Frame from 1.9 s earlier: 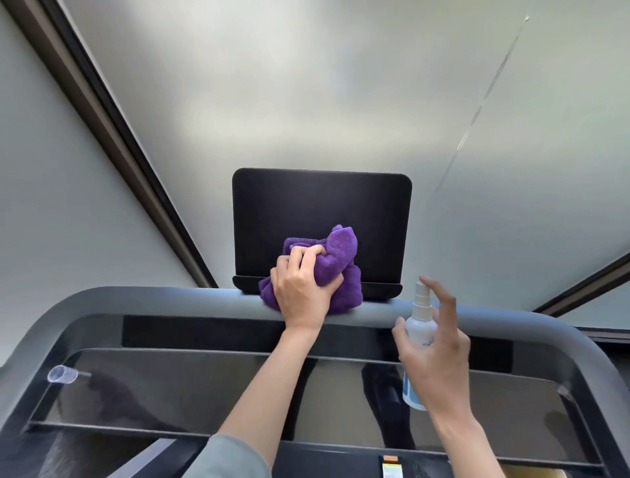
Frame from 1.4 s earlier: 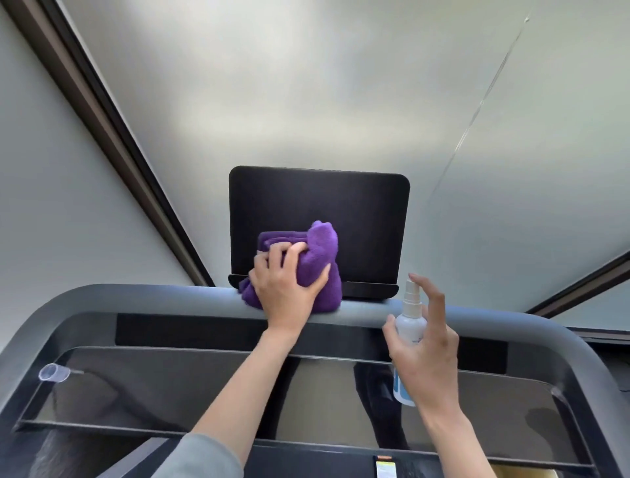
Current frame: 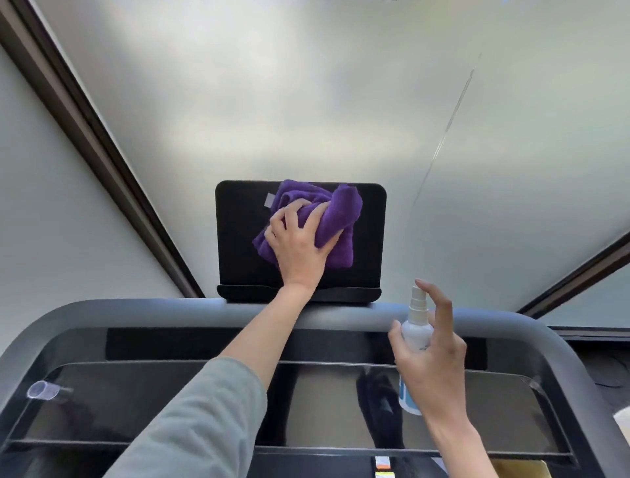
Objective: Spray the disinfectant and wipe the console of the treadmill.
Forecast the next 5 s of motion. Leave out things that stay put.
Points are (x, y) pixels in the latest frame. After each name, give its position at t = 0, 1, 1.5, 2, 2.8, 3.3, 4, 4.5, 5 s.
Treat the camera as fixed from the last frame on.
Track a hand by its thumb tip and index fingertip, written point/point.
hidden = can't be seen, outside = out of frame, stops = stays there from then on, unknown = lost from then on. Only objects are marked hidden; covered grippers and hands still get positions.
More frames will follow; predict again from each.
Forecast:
purple microfiber cloth: (313, 223) (314, 322) (143, 379) (142, 386) (212, 395) (330, 379) (499, 390) (499, 402) (475, 393)
white spray bottle with blue label: (415, 347) (459, 399) (361, 411) (288, 431) (315, 405) (448, 417) outside outside outside
left hand: (337, 229)/(321, 208) (321, 313)/(307, 295) (142, 361)/(137, 334) (160, 368)/(157, 342) (241, 378)/(225, 357) (357, 366)/(336, 339) (532, 387)/(515, 357) (529, 391)/(509, 368) (515, 393)/(497, 369)
right hand: (395, 326)/(413, 286) (433, 372)/(461, 331) (340, 388)/(351, 342) (277, 406)/(278, 362) (302, 381)/(310, 337) (426, 389)/(447, 350) (586, 446)/outside outside outside

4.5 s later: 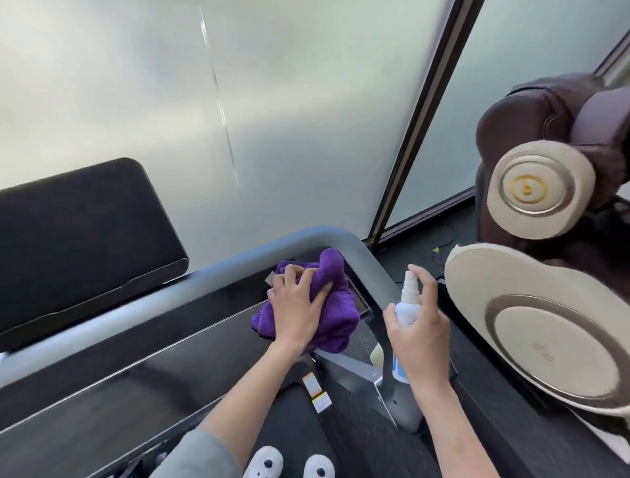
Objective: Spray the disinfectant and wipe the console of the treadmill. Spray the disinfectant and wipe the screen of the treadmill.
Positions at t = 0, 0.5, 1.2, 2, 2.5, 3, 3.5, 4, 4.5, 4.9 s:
purple microfiber cloth: (313, 301) (298, 304) (299, 304) (328, 275) (381, 296) (362, 276) (361, 275) (396, 317) (421, 374) (419, 460)
white spray bottle with blue label: (407, 324) (402, 331) (403, 335) (429, 375) (450, 354) (447, 353) (460, 392) (474, 449) outside outside
left hand: (327, 282)/(315, 272) (320, 288)/(309, 277) (320, 290)/(310, 279) (338, 256)/(328, 246) (421, 294)/(405, 284) (403, 267)/(386, 258) (397, 262)/(383, 254) (428, 305)/(413, 293) (448, 350)/(427, 334) (425, 426)/(406, 413)
right hand: (392, 307)/(407, 271) (393, 321)/(416, 275) (393, 322)/(411, 282) (417, 361)/(434, 317) (433, 335)/(461, 294) (434, 334)/(460, 295) (449, 370)/(485, 334) (458, 411)/(510, 386) outside/(565, 433) outside/(565, 445)

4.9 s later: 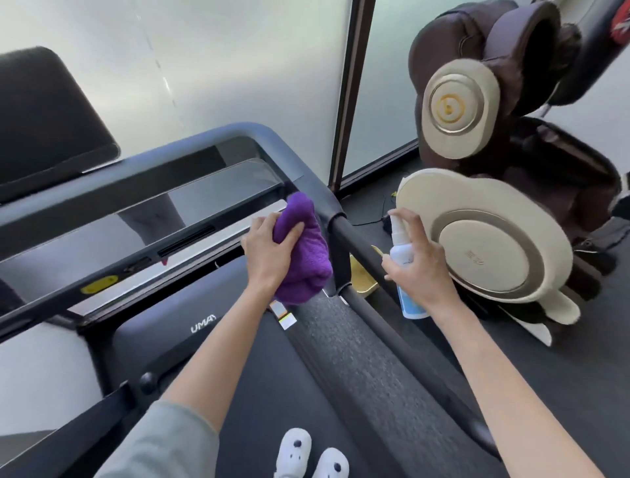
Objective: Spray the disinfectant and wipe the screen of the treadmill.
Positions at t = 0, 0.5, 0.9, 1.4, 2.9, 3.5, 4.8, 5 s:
purple microfiber cloth: (299, 250) (312, 255) (337, 269) (328, 297) (361, 316) (382, 346) (421, 372) (413, 363)
white spray bottle with blue label: (405, 264) (422, 275) (428, 269) (418, 248) (470, 285) (527, 333) (591, 421) (590, 416)
left hand: (299, 222)/(291, 222) (314, 226)/(304, 222) (334, 240)/(322, 237) (316, 268)/(306, 271) (353, 291)/(338, 289) (374, 322)/(355, 317) (415, 346)/(395, 338) (407, 338)/(388, 332)
right hand: (388, 255)/(389, 214) (408, 267)/(408, 221) (410, 264)/(397, 227) (408, 248)/(387, 216) (450, 283)/(433, 251) (499, 329)/(491, 297) (556, 409)/(557, 380) (555, 405)/(555, 373)

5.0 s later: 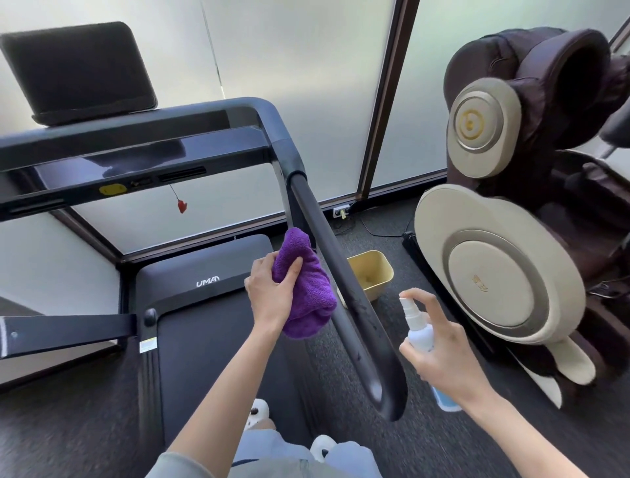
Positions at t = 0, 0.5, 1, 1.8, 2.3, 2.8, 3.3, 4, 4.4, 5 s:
purple microfiber cloth: (302, 283) (328, 229) (317, 208) (316, 207) (329, 236) (348, 273) (356, 289) (369, 327) (372, 344) (341, 282)
white spray bottle with blue label: (426, 349) (394, 292) (379, 270) (380, 271) (401, 297) (430, 349) (428, 363) (484, 381) (508, 387) (451, 321)
left hand: (298, 256)/(290, 254) (340, 203)/(308, 194) (324, 178)/(290, 193) (320, 185)/(291, 198) (338, 223)/(305, 231) (358, 261)/(324, 267) (367, 276)/(330, 281) (390, 316)/(353, 313) (394, 327)/(354, 324) (366, 264)/(330, 263)
right hand: (409, 342)/(400, 300) (379, 290)/(378, 245) (366, 268)/(365, 224) (365, 270)/(363, 229) (382, 291)/(384, 250) (409, 337)/(414, 293) (405, 348)/(414, 308) (451, 372)/(473, 352) (473, 376)/(500, 362) (421, 316)/(437, 293)

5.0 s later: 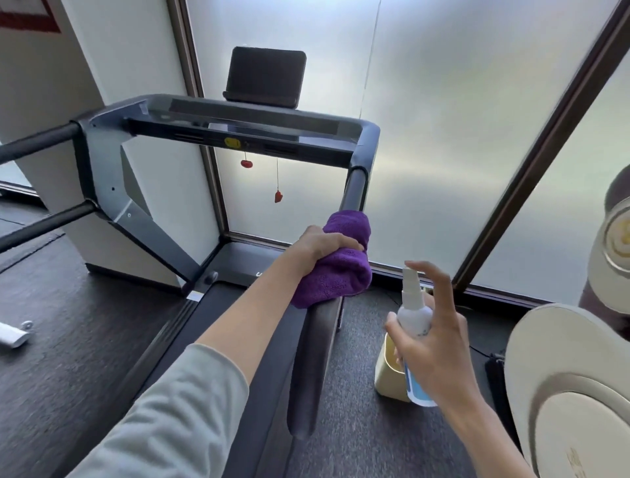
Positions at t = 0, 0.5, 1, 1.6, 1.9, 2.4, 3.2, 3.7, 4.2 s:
purple microfiber cloth: (335, 260) (352, 204) (347, 218) (315, 331) (318, 323) (341, 232) (347, 216) (323, 297) (309, 366)
white spray bottle with blue label: (416, 332) (401, 253) (404, 278) (441, 372) (421, 344) (410, 312) (415, 308) (444, 340) (432, 440)
left hand: (365, 247)/(337, 242) (376, 189)/(352, 194) (369, 210)/(348, 212) (348, 317)/(335, 317) (353, 303)/(336, 301) (372, 218)/(351, 222) (366, 209)/(352, 215) (347, 287)/(338, 286) (330, 364)/(309, 348)
right hand: (388, 318)/(404, 270) (386, 250)/(397, 206) (382, 271)/(398, 225) (404, 353)/(434, 306) (388, 329)/(416, 281) (387, 307)/(401, 261) (389, 302)/(406, 258) (410, 327)/(440, 281) (391, 423)/(413, 379)

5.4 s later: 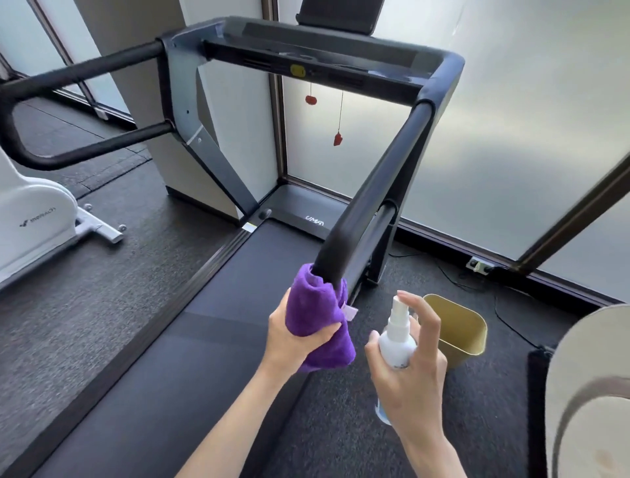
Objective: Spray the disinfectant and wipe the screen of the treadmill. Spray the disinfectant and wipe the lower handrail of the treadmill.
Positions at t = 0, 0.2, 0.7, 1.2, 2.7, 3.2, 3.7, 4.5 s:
purple microfiber cloth: (319, 317) (320, 314) (319, 296) (313, 290) (325, 283) (320, 290) (320, 293) (333, 313)
white spray bottle with blue label: (396, 356) (404, 360) (400, 373) (406, 389) (483, 307) (414, 263) (395, 250) (430, 229)
left hand: (339, 325)/(317, 291) (339, 319)/(320, 287) (329, 304)/(338, 286) (303, 297)/(327, 296) (346, 279)/(306, 279) (336, 279)/(297, 282) (331, 274)/(294, 294) (321, 292)/(302, 337)
right hand: (372, 339)/(392, 303) (380, 340)/(407, 303) (377, 353)/(404, 317) (379, 363)/(411, 333) (444, 304)/(471, 266) (392, 274)/(395, 236) (376, 264)/(376, 230) (413, 243)/(409, 210)

